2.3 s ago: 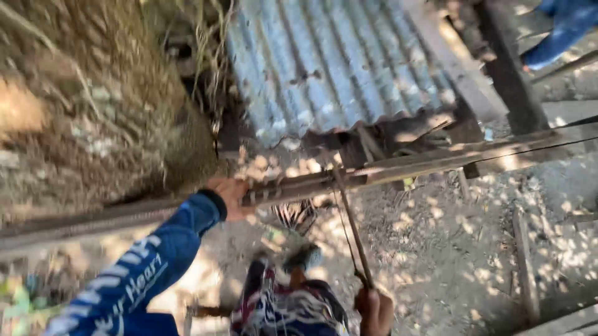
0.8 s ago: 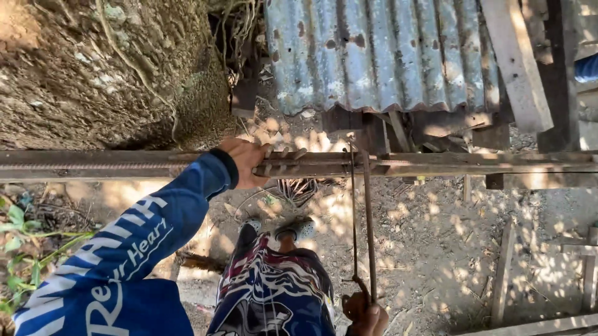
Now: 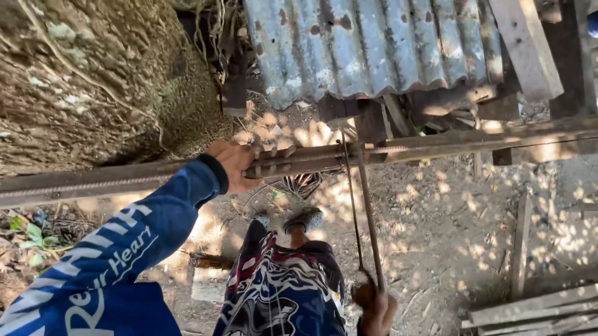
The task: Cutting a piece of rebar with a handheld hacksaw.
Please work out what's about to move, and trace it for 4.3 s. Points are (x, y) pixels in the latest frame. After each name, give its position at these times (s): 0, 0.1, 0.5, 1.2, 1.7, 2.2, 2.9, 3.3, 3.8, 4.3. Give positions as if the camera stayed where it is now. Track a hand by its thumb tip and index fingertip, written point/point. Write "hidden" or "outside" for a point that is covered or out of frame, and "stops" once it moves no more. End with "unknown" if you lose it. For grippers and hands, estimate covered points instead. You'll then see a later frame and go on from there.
metal-frame hacksaw: (363, 215) (355, 150) (359, 186) (358, 209) (349, 118) (353, 122) (358, 133) (358, 212) (348, 114) (356, 115)
long ribbed rebar: (149, 179) (153, 176) (158, 175) (162, 168) (163, 169) (162, 169) (164, 164) (162, 167) (159, 168) (157, 166)
right hand: (361, 271)/(362, 271) (361, 216)/(353, 218) (377, 270)/(359, 278) (370, 283)/(356, 293) (362, 195)/(356, 214) (370, 204)/(359, 213) (370, 214)/(362, 223) (374, 294)/(357, 301) (360, 190)/(354, 209) (375, 208)/(360, 215)

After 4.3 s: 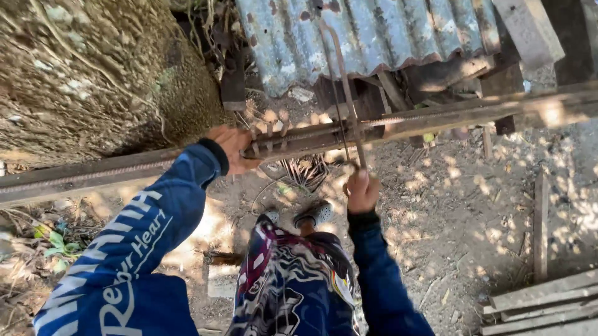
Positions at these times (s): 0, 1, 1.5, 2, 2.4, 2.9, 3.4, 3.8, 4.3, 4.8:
metal-frame hacksaw: (342, 98) (359, 182) (371, 164) (444, 177) (469, 152) (462, 78) (413, 18) (401, 11) (401, 3) (404, 23)
long ribbed rebar: (149, 166) (143, 173) (153, 165) (157, 161) (157, 157) (164, 162) (151, 188) (137, 206) (155, 190) (168, 175)
left hand: (257, 167)/(234, 156) (258, 166)/(243, 152) (257, 168)/(242, 151) (260, 162)/(257, 144) (251, 162)/(231, 143) (251, 165)/(225, 142) (260, 186)/(226, 166) (258, 197)/(221, 172) (261, 185)/(226, 156) (257, 177)/(225, 151)
right hand: (370, 189)/(357, 199) (377, 256)/(365, 265) (390, 268)/(374, 269) (434, 273)/(407, 272) (469, 235)/(439, 238) (491, 164)/(468, 172) (425, 72)/(445, 74) (396, 54)/(416, 52) (392, 55)/(409, 44) (401, 64)/(413, 54)

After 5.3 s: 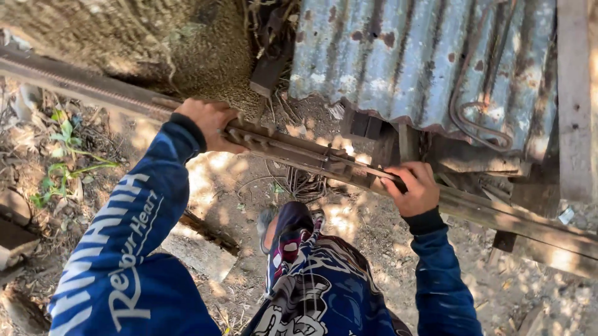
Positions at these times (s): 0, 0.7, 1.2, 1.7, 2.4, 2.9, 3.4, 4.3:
short rebar piece: (435, 190) (465, 231) outside outside outside outside outside (390, 290)
long ribbed rebar: (140, 105) (151, 103) (234, 125) (238, 125) (238, 122) (237, 117) (247, 120) (189, 91)
left hand: (244, 157)/(230, 119) (244, 155)/(240, 111) (243, 150)/(239, 110) (245, 149)/(240, 107) (249, 147)/(245, 104) (252, 145)/(247, 104) (250, 138)/(252, 103) (256, 137)/(254, 95)
right hand: (383, 181)/(391, 171) (420, 209)/(432, 206) (544, 307)/(552, 298) (536, 318)/(556, 305) (526, 332)/(532, 304) outside outside (409, 271)/(390, 266)

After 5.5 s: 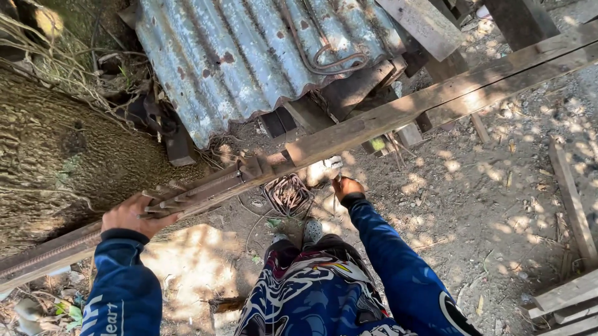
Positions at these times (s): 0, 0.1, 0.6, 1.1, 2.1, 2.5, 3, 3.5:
short rebar piece: (335, 191) (334, 190) (333, 177) (333, 188) (333, 188) (333, 188) (333, 188) hidden
long ribbed rebar: (93, 239) (94, 239) (93, 239) (155, 210) (164, 209) (165, 205) (142, 215) (57, 276)
left hand: (176, 219)/(145, 196) (176, 220)/(146, 198) (176, 220)/(146, 198) (182, 218)/(154, 196) (189, 216)/(166, 190) (185, 215)/(163, 191) (161, 218)/(145, 192) (145, 230)/(131, 210)
right hand: (331, 179)/(339, 184) (329, 174)/(338, 179) (330, 162)/(335, 160) (346, 185)/(354, 170) (196, 216)/(187, 199) (195, 205)/(190, 198) (172, 204)/(170, 198) (184, 209)/(173, 206)

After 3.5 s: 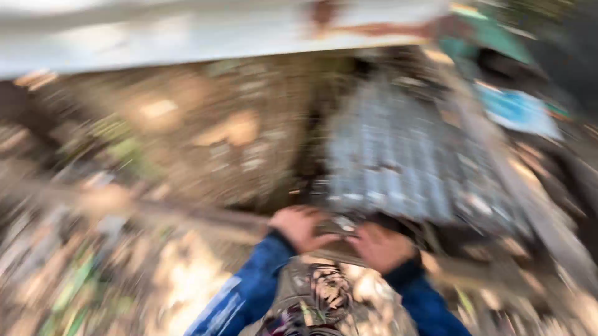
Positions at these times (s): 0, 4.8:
long ribbed rebar: (252, 222) (374, 230)
left hand: (337, 239)/(324, 219) (338, 219)/(334, 204)
right hand: (358, 244)/(354, 237) (560, 218)/(555, 216)

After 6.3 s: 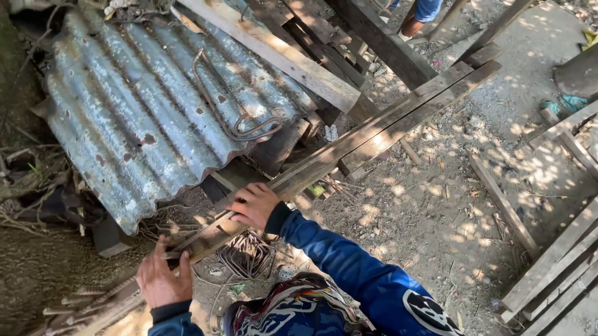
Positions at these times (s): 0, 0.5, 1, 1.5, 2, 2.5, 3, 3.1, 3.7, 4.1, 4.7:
metal-frame hacksaw: (227, 103) (227, 103) (227, 103) (227, 103) (227, 103) (227, 103) (227, 103) (227, 103) (227, 103) (234, 103) (226, 80)
long ribbed rebar: (252, 201) (266, 194) (282, 182) (281, 181) (283, 182) (282, 183) (279, 186) (284, 184) (227, 229) (177, 280) (99, 323)
left hand: (185, 253)/(159, 238) (181, 260)/(166, 247) (179, 265)/(167, 250) (177, 268)/(165, 257) (178, 266)/(164, 263) (175, 263)/(162, 260) (173, 263)/(158, 267) (176, 262)/(162, 259) (194, 276)/(175, 264) (188, 300)/(169, 286) outside/(98, 330)
right hand: (233, 220)/(230, 207) (241, 217)/(240, 205) (259, 208)/(257, 198) (261, 208)/(258, 198) (262, 206)/(260, 197) (261, 207)/(259, 199) (261, 208)/(258, 200) (262, 209)/(261, 200) (263, 172)/(257, 158) (254, 149)/(250, 133) (237, 117)/(254, 114)

